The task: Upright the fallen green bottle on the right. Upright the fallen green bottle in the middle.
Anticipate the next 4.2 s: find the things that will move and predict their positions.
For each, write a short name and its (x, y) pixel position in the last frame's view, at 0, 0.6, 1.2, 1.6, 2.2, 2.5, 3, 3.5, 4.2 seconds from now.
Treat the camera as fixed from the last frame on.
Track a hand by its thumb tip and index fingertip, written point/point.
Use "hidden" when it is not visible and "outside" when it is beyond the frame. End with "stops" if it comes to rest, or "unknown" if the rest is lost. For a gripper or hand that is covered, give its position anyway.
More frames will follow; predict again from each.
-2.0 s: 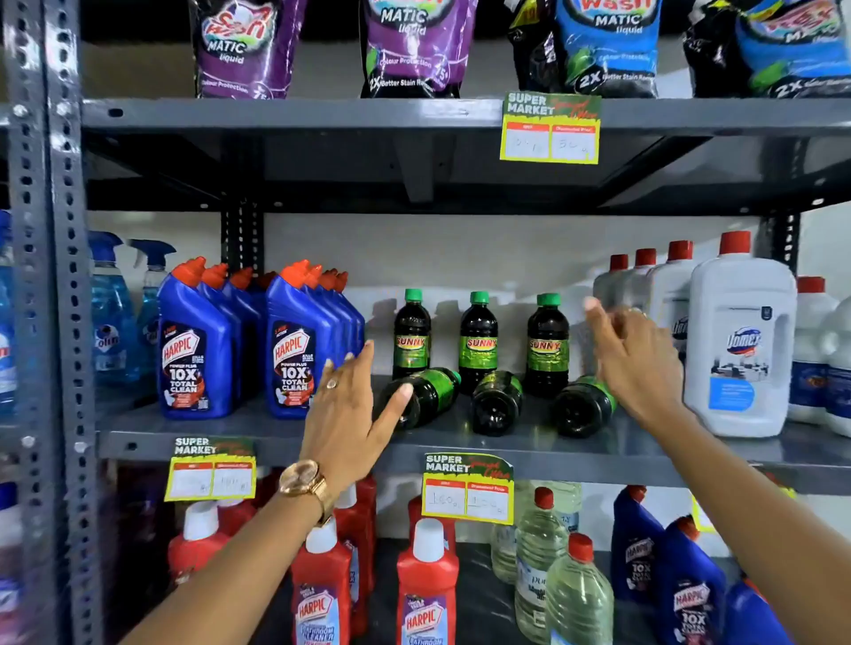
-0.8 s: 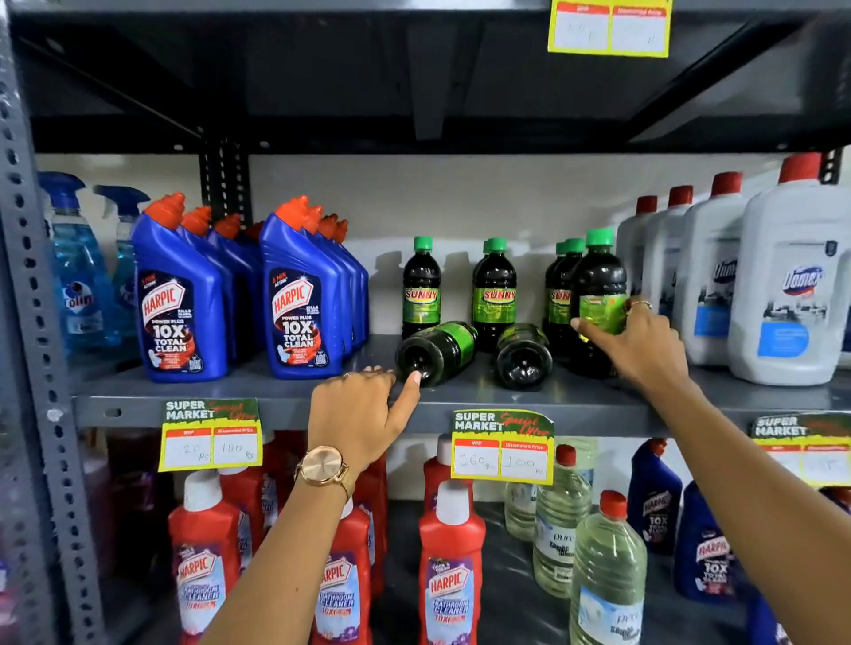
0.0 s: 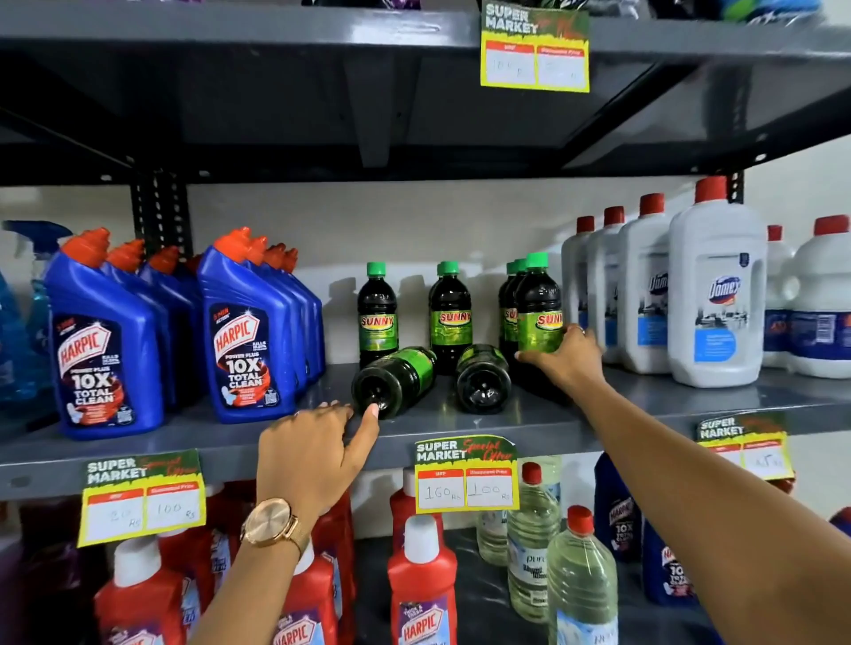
dark Sunny bottle with green cap and label: (483, 378) (483, 378) (478, 377) (483, 357) (466, 326) stops
right hand: (515, 352)/(559, 339) (518, 363)/(556, 346) (462, 333)/(496, 377) (476, 330)/(484, 361) (448, 357)/(477, 345) (428, 360)/(471, 351) (447, 362)/(477, 355) (449, 369)/(480, 359) (424, 317)/(458, 368)

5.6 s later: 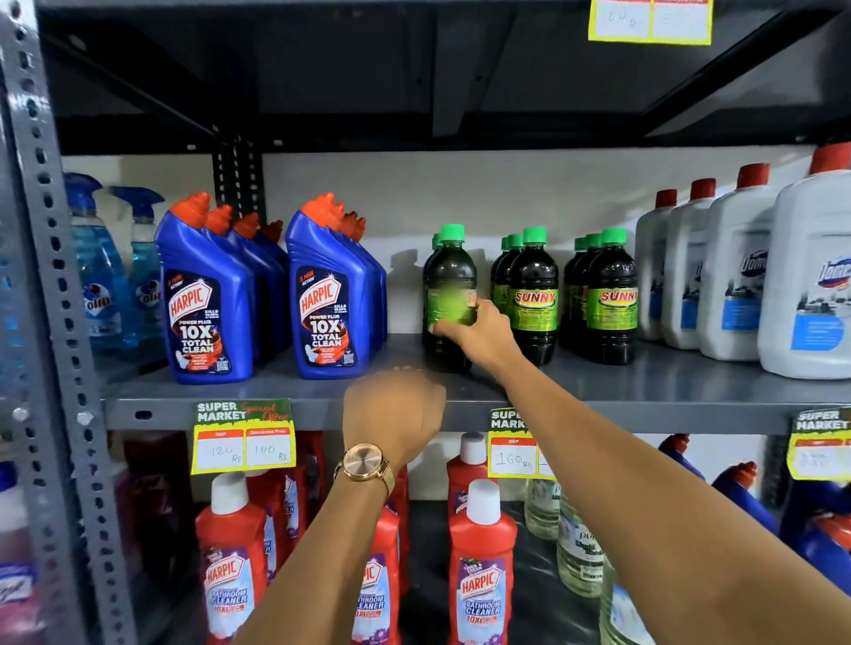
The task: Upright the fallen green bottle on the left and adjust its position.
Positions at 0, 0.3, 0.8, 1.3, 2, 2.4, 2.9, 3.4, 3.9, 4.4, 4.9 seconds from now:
left hand: (423, 384)/(414, 412) (424, 381)/(413, 408) (425, 384)/(416, 413) (426, 382)/(417, 413) (430, 378)/(424, 394) (429, 380)/(422, 396) (433, 376)/(424, 391) (486, 364)/(410, 320) (468, 356)/(426, 334) (477, 358)/(402, 320) (557, 374)/(549, 364)
right hand: (429, 322)/(455, 320) (440, 334)/(447, 341) (437, 336)/(464, 329) (427, 349)/(467, 325) (431, 347)/(463, 320) (426, 347)/(460, 319) (429, 345)/(461, 321) (514, 350)/(578, 332) (504, 352)/(544, 332) (506, 349)/(550, 333) (590, 351)/(618, 337)

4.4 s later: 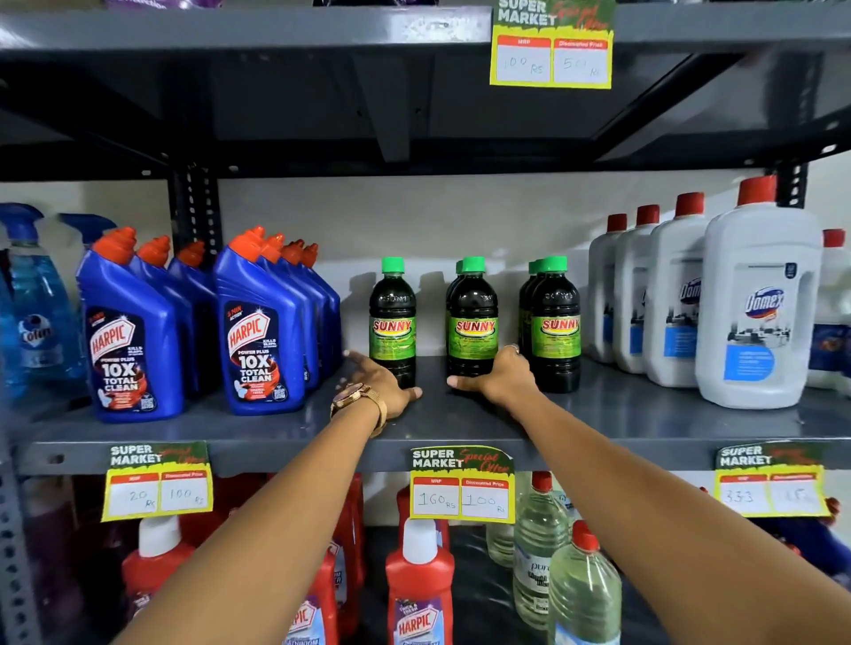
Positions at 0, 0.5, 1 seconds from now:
left hand: (419, 389)/(344, 350) (488, 408)/(486, 396) (490, 407)/(488, 398)
right hand: (446, 380)/(496, 361) (533, 380)/(564, 364) (526, 380)/(568, 365)

